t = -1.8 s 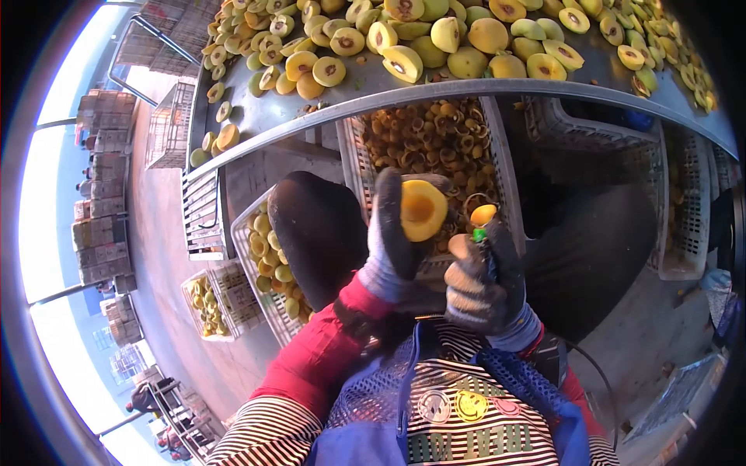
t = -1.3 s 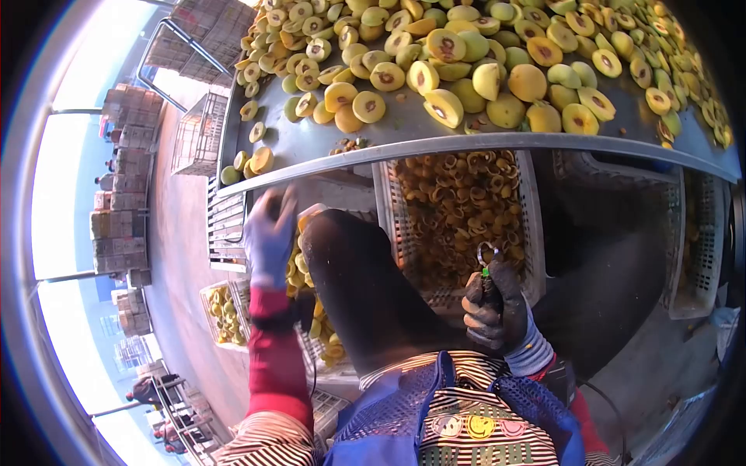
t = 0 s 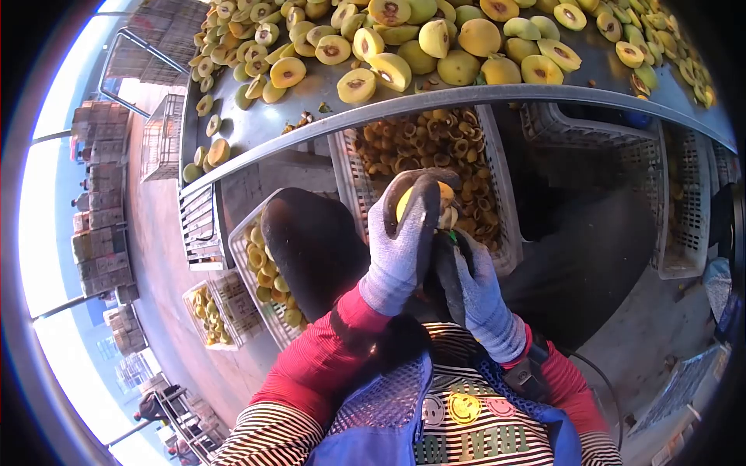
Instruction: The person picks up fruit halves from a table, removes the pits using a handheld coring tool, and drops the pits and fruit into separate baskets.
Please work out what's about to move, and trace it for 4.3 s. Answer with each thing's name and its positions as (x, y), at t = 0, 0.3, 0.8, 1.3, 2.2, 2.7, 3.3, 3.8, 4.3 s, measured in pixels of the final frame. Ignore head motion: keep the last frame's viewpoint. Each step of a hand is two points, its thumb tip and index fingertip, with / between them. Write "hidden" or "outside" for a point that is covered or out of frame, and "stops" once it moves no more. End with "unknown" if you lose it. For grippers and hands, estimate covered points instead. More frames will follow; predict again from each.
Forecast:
metal loop coring tool with green collar: (451, 235) (450, 253) (436, 278) (451, 253) (439, 202) (448, 243) (457, 255) stops
orange-yellow peach half: (424, 204) (442, 227) (427, 238) (255, 252) hidden hidden hidden hidden hidden
pale yellow peach half: (357, 85) (357, 85) (357, 85) (357, 85) (427, 170) (440, 214) (446, 227) (443, 231) (444, 233)
left hand: (434, 183)/(448, 178) (452, 214)/(462, 206) (437, 234)/(445, 220) (239, 243)/(259, 227) (413, 149)/(424, 147) (433, 192)/(442, 180) (445, 212)/(448, 201) (438, 214)/(439, 208) (439, 218)/(442, 203)
right hand: (441, 258)/(440, 230) (447, 269)/(431, 277) (452, 263)/(453, 310) (466, 239)/(454, 272) (435, 228)/(435, 198) (439, 267)/(441, 237) (439, 279)/(443, 251) (436, 281)/(437, 260) (439, 278)/(437, 257)

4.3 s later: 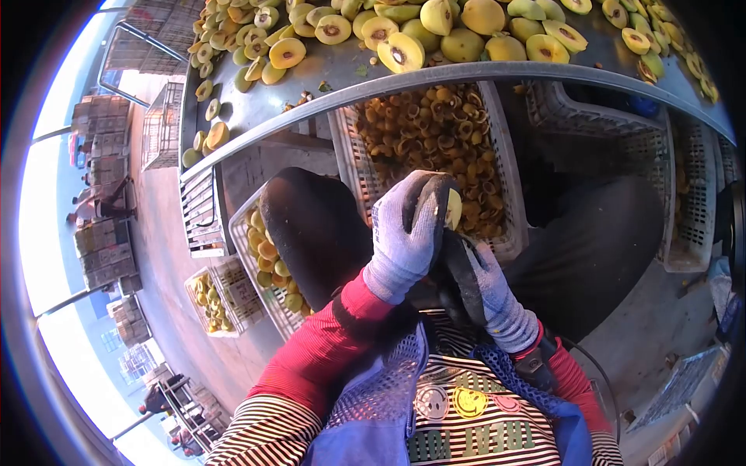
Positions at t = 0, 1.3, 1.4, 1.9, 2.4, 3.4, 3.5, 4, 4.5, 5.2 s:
metal loop coring tool with green collar: (462, 239) (460, 240) (448, 249) (442, 213) (406, 148) (436, 220) (439, 224) (444, 237) (441, 237) (452, 243)
pale yellow peach half: (448, 209) (392, 213) (317, 224) hidden hidden hidden hidden hidden hidden hidden
golden peach half: (287, 52) (287, 52) (287, 52) (287, 52) (371, 116) (419, 192) (423, 193) (446, 203) (443, 201) (434, 193)
peach pit with yellow flesh: hidden (454, 215) (441, 225) (438, 195) hidden hidden hidden hidden hidden hidden
left hand: (442, 193)/(445, 179) (382, 195)/(397, 187) (315, 208)/(298, 186) (288, 54)/(270, 47) (359, 110)/(350, 88) (409, 173)/(420, 160) (423, 175)/(431, 162) (455, 194)/(462, 179) (444, 191)/(455, 178) (436, 188)/(440, 166)
right hand: (442, 259)/(440, 237) (482, 222)/(473, 272) (467, 230)/(457, 280) (448, 215)/(422, 230) (425, 156)/(397, 187) (432, 244)/(432, 218) (437, 245)/(437, 218) (459, 222)/(453, 267) (457, 220)/(457, 268) (475, 217)/(471, 271)

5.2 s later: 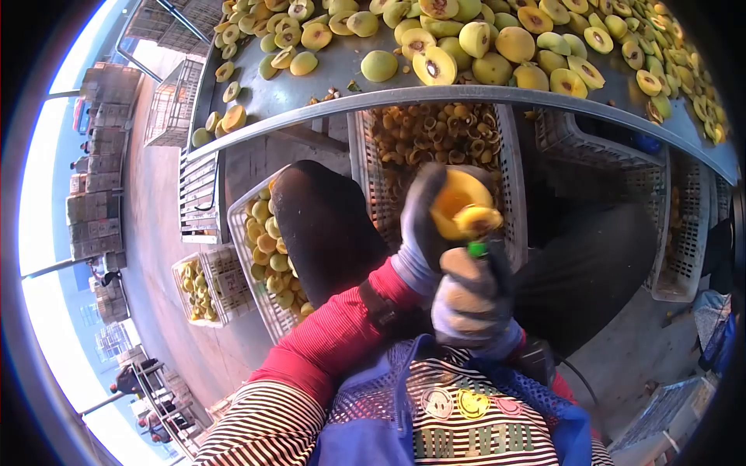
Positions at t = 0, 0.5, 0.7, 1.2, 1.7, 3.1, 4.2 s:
metal loop coring tool with green collar: (477, 248) (481, 222) (454, 214) (484, 191) (479, 205) (475, 261) (472, 239)
greenish-yellow peach half: (379, 65) (379, 65) (379, 65) (452, 129) (459, 182) (464, 220) (330, 234)
left hand: (462, 197)/(467, 178) (254, 222)/(248, 221) (320, 108)/(304, 100) (442, 102)/(454, 96) (451, 158)/(459, 147) (485, 224)/(491, 197) (297, 223)/(328, 207)
right hand: (499, 227)/(493, 275) (492, 215)/(476, 236) (465, 216)/(437, 227) (489, 195)/(468, 193) (476, 221)/(474, 202) (487, 246)/(482, 284) (487, 231)/(459, 257)

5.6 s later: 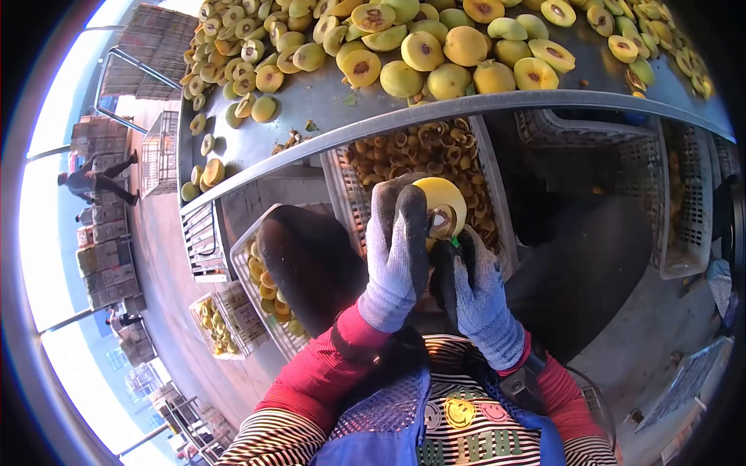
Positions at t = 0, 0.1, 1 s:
metal loop coring tool with green collar: (453, 241) (456, 246) (447, 256)
large yellow peach half: (437, 209) (440, 213) (432, 232)
left hand: (414, 194)/(426, 182) (412, 202)/(426, 186) (422, 215)/(427, 203)
right hand: (444, 263)/(464, 224) (443, 270)/(464, 228) (440, 282)/(442, 257)

